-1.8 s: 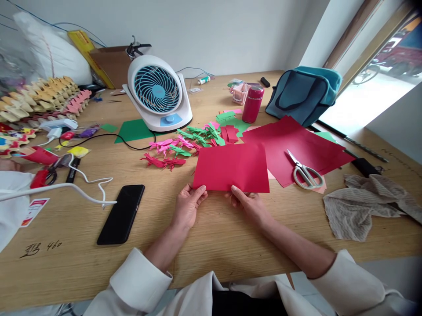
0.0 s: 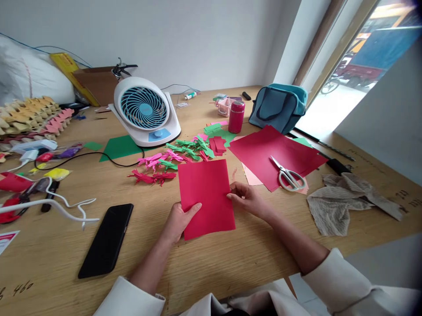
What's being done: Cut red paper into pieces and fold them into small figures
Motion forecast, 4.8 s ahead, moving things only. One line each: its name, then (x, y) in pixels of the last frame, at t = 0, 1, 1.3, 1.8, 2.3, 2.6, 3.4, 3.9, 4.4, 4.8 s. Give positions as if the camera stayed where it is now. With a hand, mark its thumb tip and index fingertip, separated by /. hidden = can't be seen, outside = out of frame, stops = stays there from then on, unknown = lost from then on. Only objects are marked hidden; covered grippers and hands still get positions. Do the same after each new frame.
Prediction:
red paper sheet: (206, 197) (189, 188) (180, 185) (174, 183) (175, 183) (175, 182) (175, 182) (177, 182) (173, 186) (173, 187)
white-handled scissors: (286, 174) (267, 172) (241, 206) (235, 222) (235, 221) (235, 222) (235, 221) (234, 216) (234, 225) (234, 223)
left hand: (203, 204)/(200, 200) (180, 193)/(181, 184) (171, 190)/(175, 182) (167, 188)/(170, 181) (167, 188)/(169, 181) (167, 188)/(169, 182) (167, 188)/(168, 181) (172, 190)/(170, 183) (161, 190)/(158, 183) (161, 190)/(158, 182)
right hand: (227, 194)/(230, 197) (265, 176)/(262, 176) (245, 204)/(230, 214) (243, 217)/(231, 242) (242, 216)/(228, 241) (241, 216)/(229, 241) (242, 215)/(229, 240) (239, 214)/(225, 230) (238, 231)/(224, 235) (238, 228)/(224, 236)

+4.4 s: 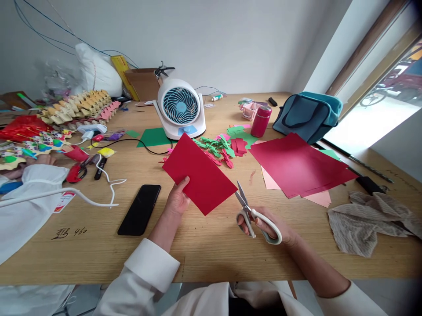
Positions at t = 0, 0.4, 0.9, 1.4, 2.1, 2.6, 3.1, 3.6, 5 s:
red paper sheet: (198, 175) (198, 175) (196, 174) (193, 172) (197, 175) (200, 177) (199, 176) (206, 182) (207, 180)
left hand: (189, 176)/(186, 171) (189, 176)/(186, 169) (187, 175)/(184, 170) (185, 175)/(182, 169) (190, 176)/(187, 170) (192, 178)/(190, 171) (192, 177)/(189, 171) (200, 181)/(196, 173) (201, 180)/(196, 172)
right hand: (255, 221)/(240, 225) (255, 219)/(239, 226) (256, 218)/(243, 227) (256, 219)/(246, 228) (253, 218)/(244, 227) (253, 216)/(244, 227) (251, 218)/(246, 227) (251, 213)/(244, 225) (251, 214)/(240, 224)

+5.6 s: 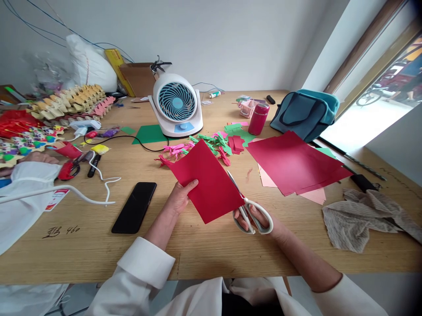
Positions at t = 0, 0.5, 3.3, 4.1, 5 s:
red paper sheet: (207, 181) (207, 181) (216, 191) (219, 193) (224, 197)
white-handled scissors: (249, 205) (249, 205) (249, 201) (249, 199) (251, 197)
left hand: (199, 180)/(197, 171) (199, 180)/(196, 172) (208, 187)/(207, 178) (210, 189)/(209, 180) (214, 193)/(214, 183)
right hand: (250, 207)/(235, 217) (251, 204)/(240, 218) (247, 201)/(244, 219) (246, 201)/(237, 209) (248, 197)/(233, 197)

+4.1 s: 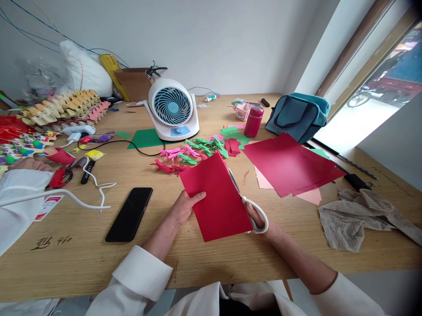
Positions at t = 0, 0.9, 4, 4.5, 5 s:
red paper sheet: (216, 197) (221, 201) (225, 206) stops
white-handled scissors: (246, 202) (248, 199) hidden hidden (255, 191)
left hand: (207, 193)/(206, 184) (211, 197)/(211, 186) (215, 202)/(216, 192) stops
right hand: (243, 204)/(235, 212) (245, 200)/(230, 200) unknown

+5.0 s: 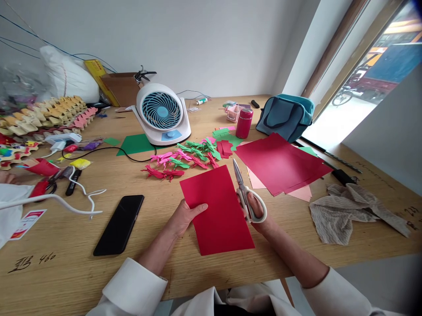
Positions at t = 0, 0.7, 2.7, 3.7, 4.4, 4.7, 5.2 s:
red paper sheet: (217, 210) (206, 199) (204, 201) (214, 208) (213, 208) (214, 192) (213, 186)
white-handled scissors: (246, 192) (270, 180) (276, 185) stops
left hand: (208, 205)/(208, 193) (200, 196)/(198, 187) (200, 195)/(196, 190) (207, 203)/(207, 192) (207, 202)/(205, 193) (207, 199)/(192, 175) (202, 195)/(206, 189)
right hand: (249, 191)/(236, 202) (268, 184)/(274, 188) (263, 177)/(259, 175) (229, 213)/(221, 204) (229, 211)/(223, 207) (234, 200)/(232, 207) (234, 199)/(233, 197)

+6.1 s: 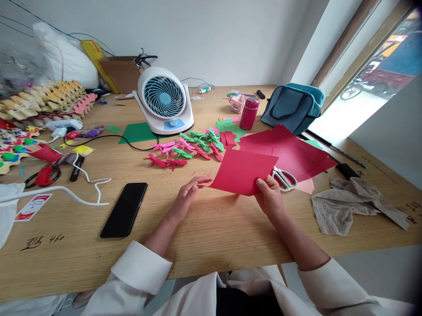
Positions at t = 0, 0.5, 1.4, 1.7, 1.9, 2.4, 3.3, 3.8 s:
red paper sheet: (245, 172) (231, 200) (217, 199) (213, 200) (211, 202) (211, 197) (223, 184) (221, 186)
left hand: (197, 185)/(210, 180) (205, 192)/(218, 196) (207, 189)/(206, 181) (205, 187)/(203, 180) (204, 186)/(203, 181) (198, 181)/(197, 177) (204, 183)/(203, 175) (202, 183)/(199, 187)
right hand: (257, 179)/(251, 173) (242, 181)/(241, 181) (232, 201)/(224, 189) (229, 206)/(219, 192) (229, 206)/(220, 201) (228, 207)/(220, 200) (237, 185)/(235, 186) (235, 188)/(231, 186)

